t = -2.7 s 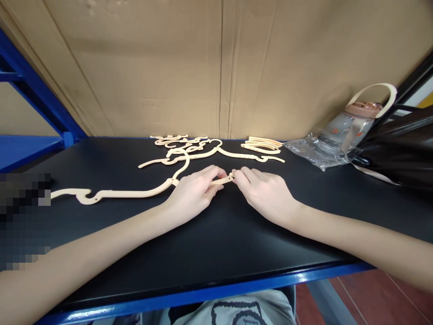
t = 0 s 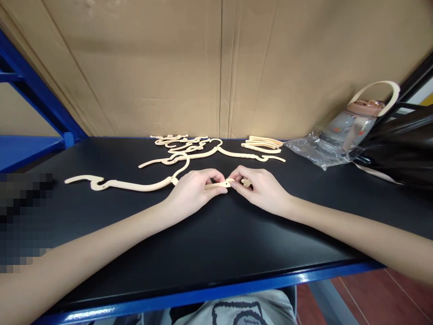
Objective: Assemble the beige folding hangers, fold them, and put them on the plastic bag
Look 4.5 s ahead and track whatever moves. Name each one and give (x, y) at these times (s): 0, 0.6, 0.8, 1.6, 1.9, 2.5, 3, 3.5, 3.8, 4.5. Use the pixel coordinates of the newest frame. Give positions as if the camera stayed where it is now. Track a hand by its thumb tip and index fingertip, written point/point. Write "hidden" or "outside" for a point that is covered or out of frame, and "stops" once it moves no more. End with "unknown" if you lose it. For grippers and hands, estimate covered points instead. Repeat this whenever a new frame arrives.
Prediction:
beige folding hanger: (172, 180) (169, 179) (169, 177) (168, 178) (169, 176) (170, 177) (171, 176) (175, 175) (176, 176) (179, 174)
left hand: (227, 187)/(224, 189) (226, 187)/(222, 189) (225, 185)/(222, 187) (223, 186)/(221, 188) (224, 188)/(222, 189) (228, 188)/(222, 189) (228, 188)/(224, 187) (230, 190)/(225, 189) (230, 190)/(227, 183) (220, 176)/(221, 155)
right hand: (232, 183)/(231, 185) (234, 183)/(237, 188) (235, 182)/(239, 188) (234, 181)/(238, 186) (234, 184)/(237, 187) (234, 187)/(237, 191) (233, 191)/(239, 194) (230, 193)/(236, 193) (230, 189)/(228, 185) (237, 181)/(238, 176)

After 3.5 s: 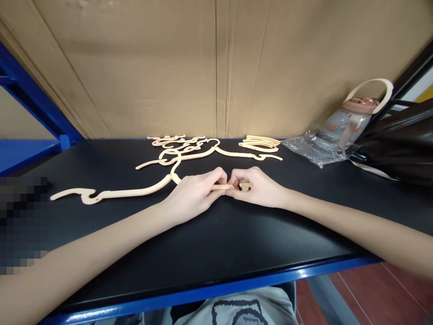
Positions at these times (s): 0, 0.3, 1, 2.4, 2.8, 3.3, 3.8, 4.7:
beige folding hanger: (172, 176) (173, 177) (176, 174) (208, 143) (207, 140) (210, 134) (214, 142) (218, 147)
left hand: (227, 190)/(222, 189) (227, 189)/(224, 182) (217, 176)/(218, 155) (185, 153)/(177, 160) (184, 152)/(176, 156) (185, 150)/(184, 152) (189, 155)/(190, 157) (189, 157)/(184, 158)
right hand: (227, 193)/(234, 193) (227, 188)/(225, 185) (234, 180)/(235, 176) (248, 155)/(251, 159) (248, 155)/(252, 158) (251, 153)/(252, 151) (253, 157)/(251, 157) (255, 157)/(262, 160)

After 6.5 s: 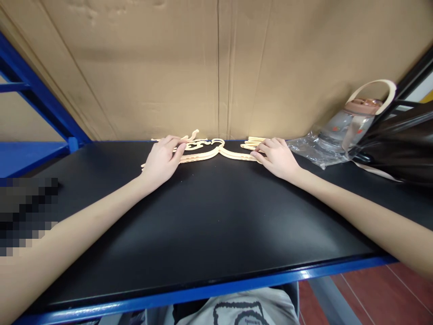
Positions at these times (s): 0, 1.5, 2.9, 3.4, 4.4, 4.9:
beige notched hanger end piece: (185, 139) (221, 190) stops
beige notched hanger end piece: hidden (188, 150) (221, 163) (226, 180) stops
beige hanger hook: hidden hidden hidden (161, 145) (186, 149) (213, 194)
left hand: (185, 145)/(189, 145) (190, 155)/(192, 156) (213, 165)/(223, 167) (162, 148)/(166, 145) (180, 141)/(182, 146) (221, 182)/(220, 177)
right hand: (253, 153)/(255, 154) (239, 177)/(240, 177) (240, 169)/(243, 172) (241, 177)/(241, 180) (265, 143)/(262, 145) (264, 152)/(265, 147)

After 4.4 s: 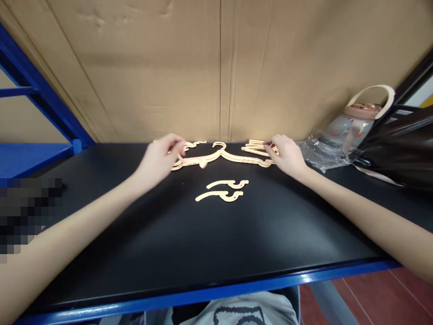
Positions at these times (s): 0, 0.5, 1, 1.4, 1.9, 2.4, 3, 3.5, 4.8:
beige hanger hook: (189, 153) (215, 197) (216, 196) (216, 196) (216, 196) (216, 196) (216, 196) (222, 205) (242, 155)
beige curved hanger arm: (260, 149) (262, 149) (264, 149) (264, 149) (257, 142) (236, 175) (229, 178) (233, 179) (242, 194)
beige curved hanger arm: (259, 153) (261, 152) (263, 152) (263, 152) (258, 144) (236, 178) (231, 183) (235, 183) (233, 195)
left hand: (183, 144)/(185, 149) (223, 185)/(222, 180) (222, 192)/(228, 175) (224, 195)/(228, 180) (220, 180)/(220, 166) (220, 181)/(222, 171) (224, 184)/(220, 181) (226, 210)/(226, 208) (227, 190)/(226, 171)
right hand: (266, 147)/(263, 149) (265, 155)/(266, 151) (269, 155)/(269, 156) (272, 155)/(272, 158) (268, 151)/(266, 150) (245, 178)/(245, 179) (239, 183)/(237, 183) (238, 184)/(237, 182) (249, 162)/(249, 164)

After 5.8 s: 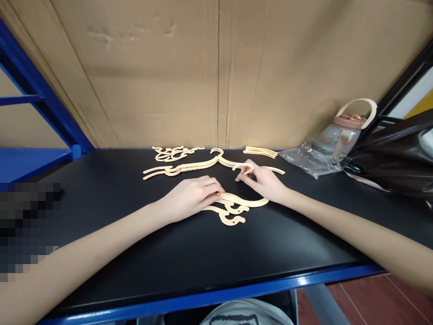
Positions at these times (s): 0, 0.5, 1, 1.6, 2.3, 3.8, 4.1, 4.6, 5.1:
beige hanger hook: (246, 168) (250, 157) (241, 163) (237, 166) (242, 159) (243, 159) (240, 161) (238, 160) (236, 162)
beige curved hanger arm: (238, 200) (237, 198) (237, 198) (239, 198) (237, 195) (228, 176) (227, 178) (225, 178) (221, 185)
beige curved hanger arm: (226, 200) hidden hidden hidden (212, 193) stops
left hand: (221, 197)/(223, 196) (220, 194)/(220, 192) (222, 195)/(220, 196) (222, 196)/(222, 195) (219, 190)/(218, 191) (212, 175)/(210, 184) (218, 185)/(221, 178) (216, 182)/(215, 179) (217, 186)/(209, 187)
right hand: (241, 176)/(242, 176) (240, 170)/(244, 170) (238, 176)/(240, 179) (238, 177)/(239, 183) (241, 167)/(239, 174) (240, 165)/(242, 175) (239, 169)/(240, 179) (237, 170)/(236, 179) (237, 172)/(234, 182)

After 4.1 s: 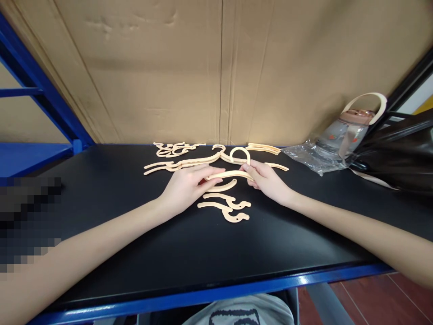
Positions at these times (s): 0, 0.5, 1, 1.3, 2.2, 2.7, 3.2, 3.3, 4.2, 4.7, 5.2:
beige hanger hook: (244, 156) (242, 155) (240, 157) (236, 164) (232, 155) (231, 165) (231, 171) (227, 172) (232, 169) stops
beige curved hanger arm: (230, 173) (228, 173) (224, 180) (218, 187) (199, 183) (198, 185) stops
left hand: (221, 179)/(224, 173) (218, 177)/(217, 174) (220, 181)/(212, 182) (227, 192)/(206, 190) (223, 186)/(216, 186) (216, 187)/(215, 186) (220, 191)/(214, 192) (223, 191)/(214, 192) (224, 190)/(216, 191) stops
right hand: (242, 164)/(244, 175) (240, 165)/(240, 175) (240, 166)/(237, 178) (237, 176)/(234, 186) (232, 167)/(229, 167) (232, 172)/(228, 177) (229, 175)/(229, 167) (227, 177)/(225, 174) (229, 179)/(228, 170) (229, 181)/(228, 169) (228, 181)/(223, 167)

